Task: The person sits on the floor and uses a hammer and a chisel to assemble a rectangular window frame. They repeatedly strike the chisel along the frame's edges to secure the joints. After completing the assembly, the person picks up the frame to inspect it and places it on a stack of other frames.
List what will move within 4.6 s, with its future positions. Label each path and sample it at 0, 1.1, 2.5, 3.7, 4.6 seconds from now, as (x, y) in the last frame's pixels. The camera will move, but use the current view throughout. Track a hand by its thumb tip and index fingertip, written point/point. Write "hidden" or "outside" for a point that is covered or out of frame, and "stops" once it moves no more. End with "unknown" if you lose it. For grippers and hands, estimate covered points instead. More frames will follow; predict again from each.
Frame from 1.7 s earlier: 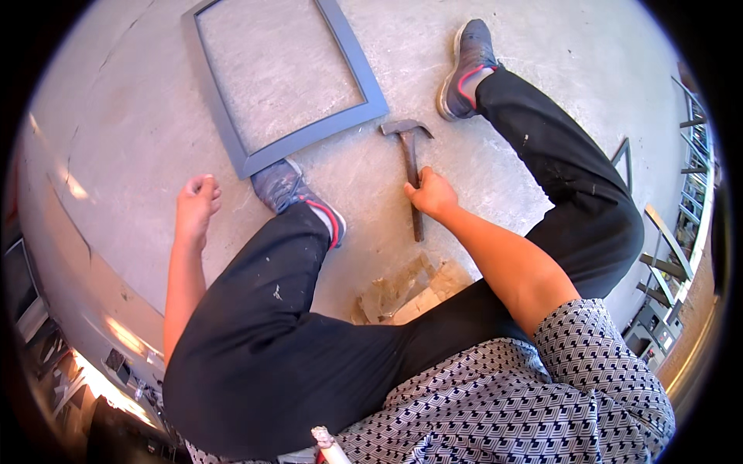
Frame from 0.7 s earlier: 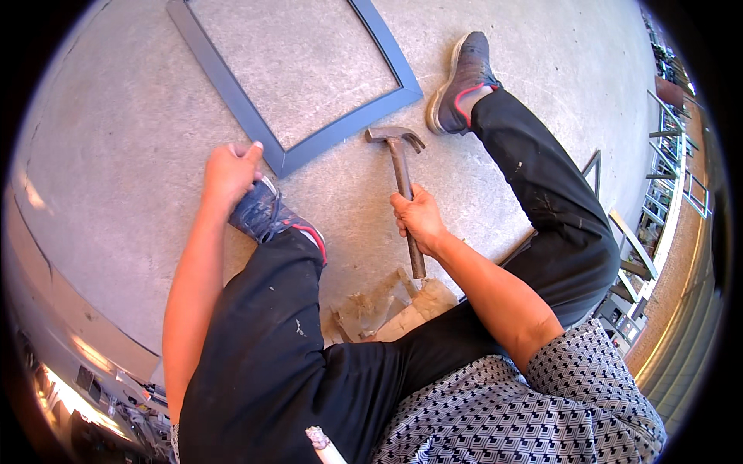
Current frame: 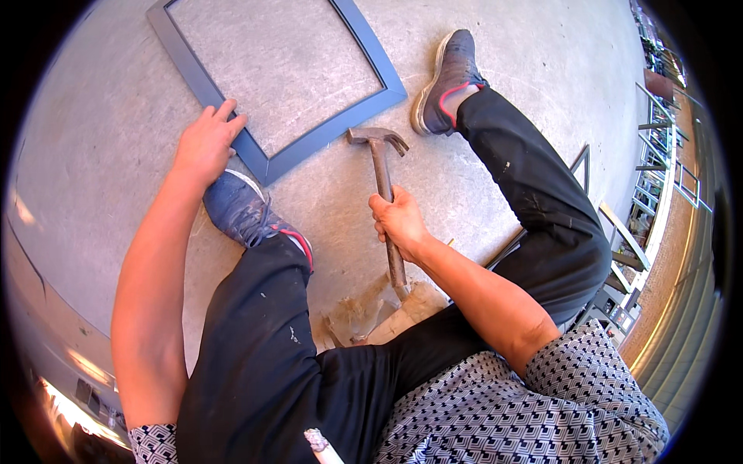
gray rectangular window frame: (276, 67) (232, 86) (232, 94) stops
rusty claw hammer: (384, 190) (380, 174) (356, 214) (351, 219) (351, 222)
left hand: (224, 153)/(239, 119) (265, 181)/(257, 158) (193, 238)/(188, 238) (264, 305)/(252, 303) (309, 324)/(300, 312)
right hand: (371, 196)/(378, 203) (364, 179)/(373, 186) (342, 207)/(346, 223) (339, 215)/(345, 232) (339, 217)/(344, 229)

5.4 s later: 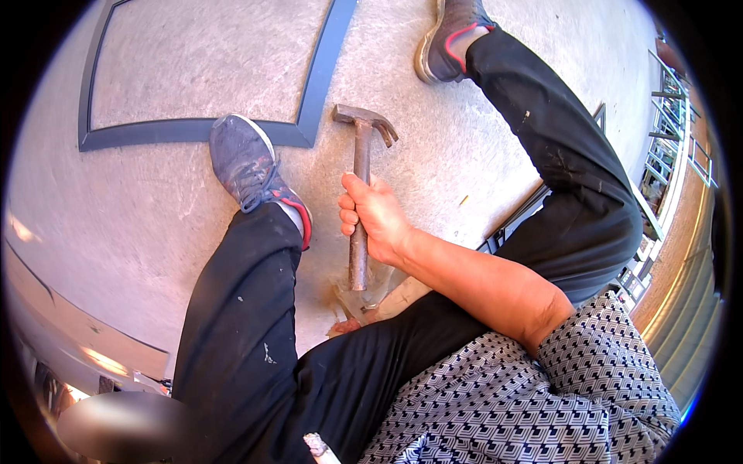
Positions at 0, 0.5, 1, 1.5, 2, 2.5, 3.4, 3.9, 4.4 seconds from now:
rusty claw hammer: (361, 181) (345, 192) (347, 191) (348, 190) (349, 191) (351, 191) (424, 199) (418, 192) (443, 151)
black-handled screwdriver-style chisel: hidden (136, 216) (245, 149) (248, 144) (251, 145) (261, 147) (317, 148) (323, 148) (245, 140)
left hand: (261, 270)/(253, 270) (117, 219)/(111, 218) (247, 151)/(233, 136) (253, 148)/(239, 131) (257, 149)/(244, 131) (272, 146)/(262, 131) (324, 161)/(325, 144) (328, 164)/(328, 145) (267, 133)/(269, 130)
right hand: (343, 177)/(352, 186) (325, 187)/(334, 196) unknown

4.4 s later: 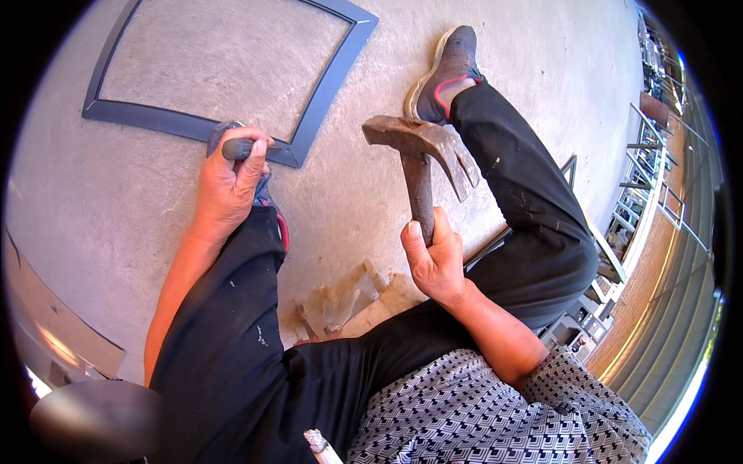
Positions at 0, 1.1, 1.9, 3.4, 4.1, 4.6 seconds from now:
rusty claw hammer: (419, 186) (483, 215) (416, 177) (408, 205) (420, 176) (410, 180)
black-handled screwdriver-style chisel: (246, 147) (298, 155) (258, 137) (321, 152) (263, 127) (270, 131)
left hand: (267, 145)/(269, 143) (305, 165)/(302, 153) (278, 131)/(278, 132) (325, 170)/(326, 153) (280, 122)/(281, 122) (288, 128)/(290, 127)
right hand: (404, 227)/(414, 224) (395, 256)/(402, 252) (404, 222)/(412, 226) (407, 248)/(420, 254) (409, 221)/(418, 228) (402, 226)/(412, 231)

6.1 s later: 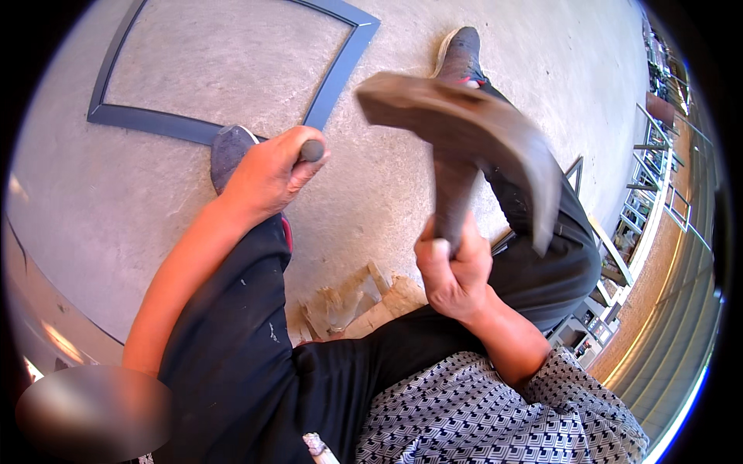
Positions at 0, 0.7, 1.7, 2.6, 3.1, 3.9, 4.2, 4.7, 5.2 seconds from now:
gray rectangular window frame: (229, 66) (229, 66) (219, 60) (212, 64) outside (206, 51) (208, 55) (201, 67) (198, 70)
rusty claw hammer: (456, 174) (397, 185) (363, 189) stops
black-handled screwdriver-style chisel: (310, 150) (149, 151) (195, 207) (201, 217) (187, 213) (174, 177) (171, 170) (167, 180) (168, 184)
left hand: (323, 158)/(318, 148) (155, 133)/(164, 129) (202, 200)/(202, 208) (210, 210)/(207, 222) (197, 201)/(196, 210) (193, 166)/(176, 143) (193, 163)/(177, 140) (187, 176)/(172, 157) (187, 181)/(172, 163)
right hand: (423, 239)/(422, 244) (387, 186)/(394, 207) (347, 22)/(366, 7) (343, 31)/(365, 20) outside/(405, 2) (287, 82)/(319, 82) (287, 87)/(317, 86) (276, 102)/(307, 100) (274, 105)/(301, 110)

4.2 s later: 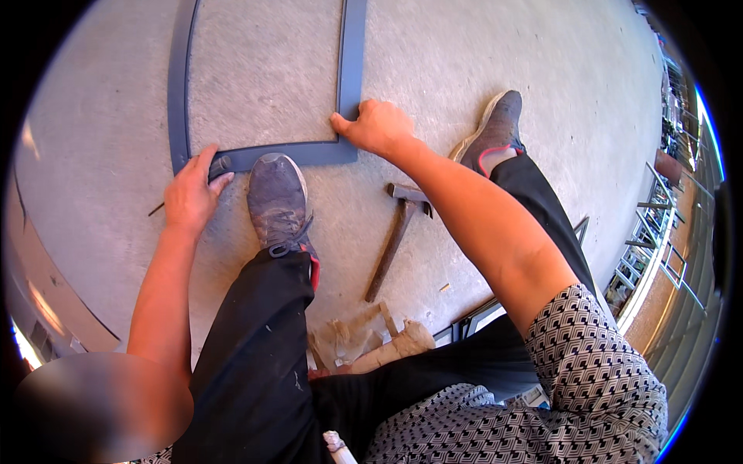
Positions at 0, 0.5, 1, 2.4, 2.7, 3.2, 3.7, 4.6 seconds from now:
gray rectangular window frame: (266, 67) (255, 78) (251, 82) stops
black-handled screwdriver-style chisel: (202, 179) (195, 188) (196, 192) (262, 168) (279, 172) (285, 175) (288, 179) (313, 210)
left hand: (227, 177)/(214, 148) (218, 188)/(205, 164) (216, 192)/(204, 170) (264, 153)/(273, 145) (294, 168)/(291, 158) (301, 173)/(297, 163) (308, 178)/(301, 167) (329, 206)/(327, 191)
right hand: (337, 120)/(364, 124) (323, 133)/(351, 136) (321, 136)/(345, 146) (323, 150)/(342, 157) (322, 149)/(342, 159) (322, 150)/(341, 160) (322, 150)/(340, 158) (385, 240)/(403, 244)

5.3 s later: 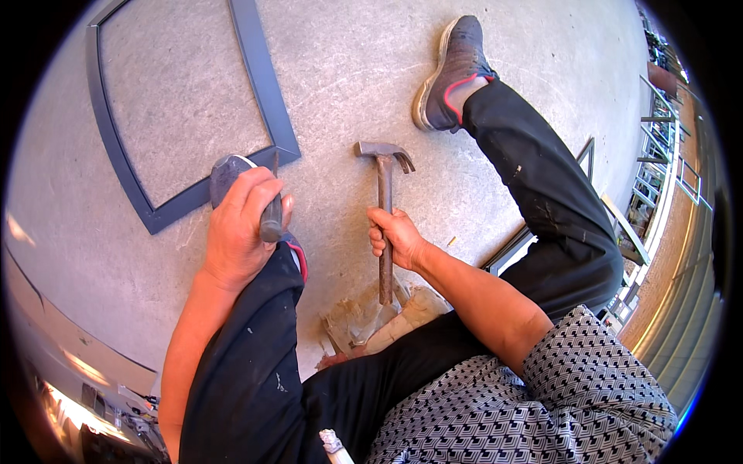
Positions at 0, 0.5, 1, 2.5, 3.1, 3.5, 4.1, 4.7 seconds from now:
rusty claw hammer: (385, 209) (388, 180) (378, 221) (400, 199) (393, 202) (391, 201) (394, 211) (391, 217)
black-handled screwdriver-style chisel: (273, 209) (277, 192) (295, 166) (229, 178) (234, 180) (235, 181) (261, 183) (279, 173)
left hand: (284, 199)/(279, 185) (294, 181)/(284, 168) (299, 179)/(293, 159) (249, 164)/(250, 161) (254, 166)/(254, 160) (257, 167)/(252, 164) (278, 170)/(269, 162) (288, 171)/(277, 159)
right hand: (368, 212)/(376, 221) (376, 206)/(384, 217) (401, 257)/(403, 236) (399, 234)/(409, 227) (393, 239)/(404, 228) (392, 239)/(404, 229) (395, 245)/(400, 223) (390, 254)/(398, 224)

